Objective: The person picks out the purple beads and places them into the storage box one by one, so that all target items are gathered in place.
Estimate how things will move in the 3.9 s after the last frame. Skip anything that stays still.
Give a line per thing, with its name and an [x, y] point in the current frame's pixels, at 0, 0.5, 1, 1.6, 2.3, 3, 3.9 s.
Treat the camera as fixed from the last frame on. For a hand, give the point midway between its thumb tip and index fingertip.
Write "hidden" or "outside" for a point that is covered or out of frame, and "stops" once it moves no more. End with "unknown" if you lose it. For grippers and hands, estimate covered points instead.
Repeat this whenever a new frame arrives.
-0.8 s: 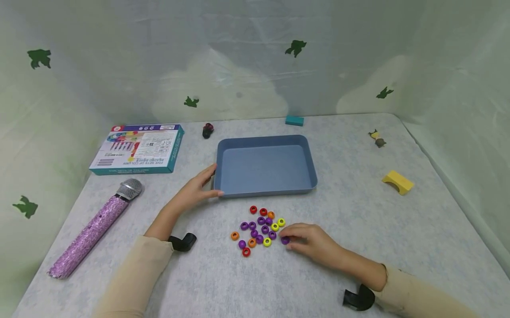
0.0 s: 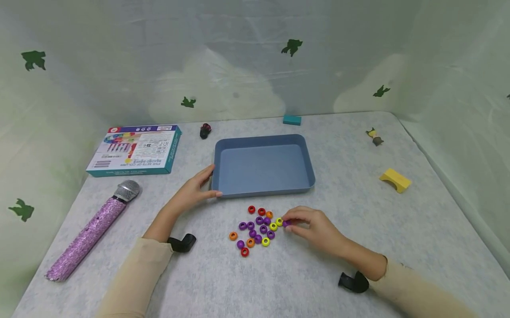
purple bead: [286, 223] [281, 167] [280, 173] stops
purple bead: [266, 221] [266, 221] [266, 221] [266, 221] [266, 221] [279, 177] hidden
right hand: [277, 223] [273, 169] [271, 172] [260, 204] [256, 222] [269, 178] [257, 197]

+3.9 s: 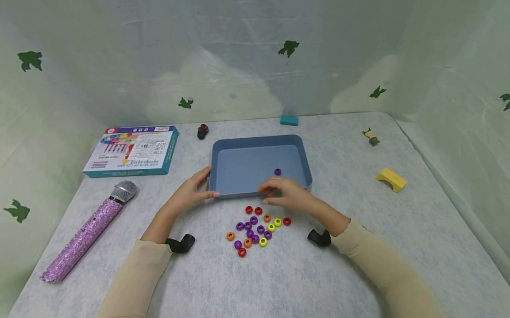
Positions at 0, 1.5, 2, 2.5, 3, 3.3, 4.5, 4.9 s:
purple bead: [253, 220] [271, 175] [276, 180] stops
purple bead: [268, 235] [268, 235] [268, 235] [268, 235] [268, 235] [267, 234] [280, 175] [280, 175]
right hand: [254, 197] [263, 176] [268, 179] [260, 203] [258, 234] [257, 237] [270, 173] [266, 173]

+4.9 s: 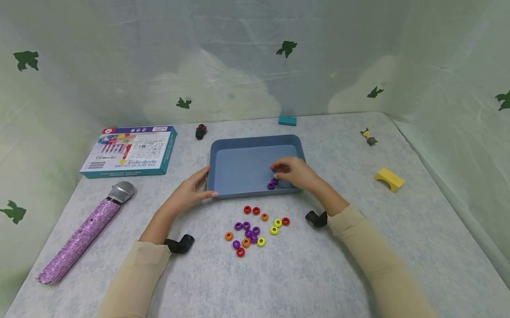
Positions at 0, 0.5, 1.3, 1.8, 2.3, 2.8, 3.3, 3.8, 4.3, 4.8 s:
purple bead: [288, 179] [301, 184] stops
purple bead: [256, 231] [256, 231] [254, 230] [269, 173] [274, 176] stops
purple bead: [245, 226] [245, 226] [245, 226] [245, 226] [245, 226] [245, 226] [245, 226] [246, 226] [262, 177] [270, 175]
right hand: [264, 173] [250, 212] [246, 230] [260, 174] [265, 174] [252, 188] [240, 225] [237, 227] [255, 177] [262, 173]

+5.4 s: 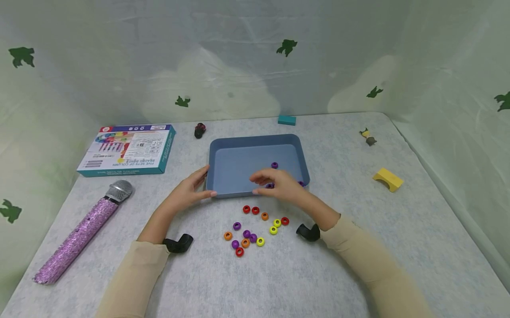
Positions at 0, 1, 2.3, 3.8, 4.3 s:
purple bead: [237, 226] [236, 226] hidden [272, 170] [272, 170]
purple bead: [253, 238] [253, 238] [253, 238] [253, 222] [271, 173]
right hand: [245, 187] [227, 224] [261, 172] [246, 223] [262, 175]

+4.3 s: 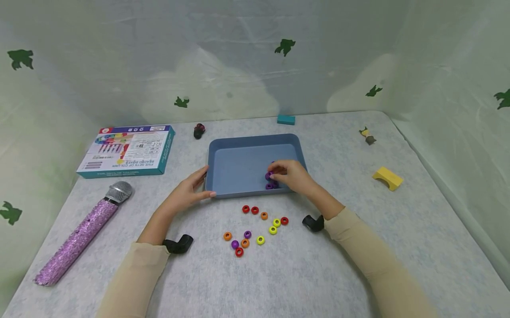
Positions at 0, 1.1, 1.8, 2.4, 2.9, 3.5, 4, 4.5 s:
purple bead: [270, 173] [283, 187] stops
purple bead: [247, 234] [247, 234] [246, 233] [266, 173] [271, 178] stops
purple bead: [234, 244] [234, 244] [234, 244] [234, 244] [234, 244] [234, 244] [234, 244] [234, 233]
right hand: [261, 175] [243, 210] [237, 235] [258, 174] [261, 176] [234, 213] [225, 243] [225, 236]

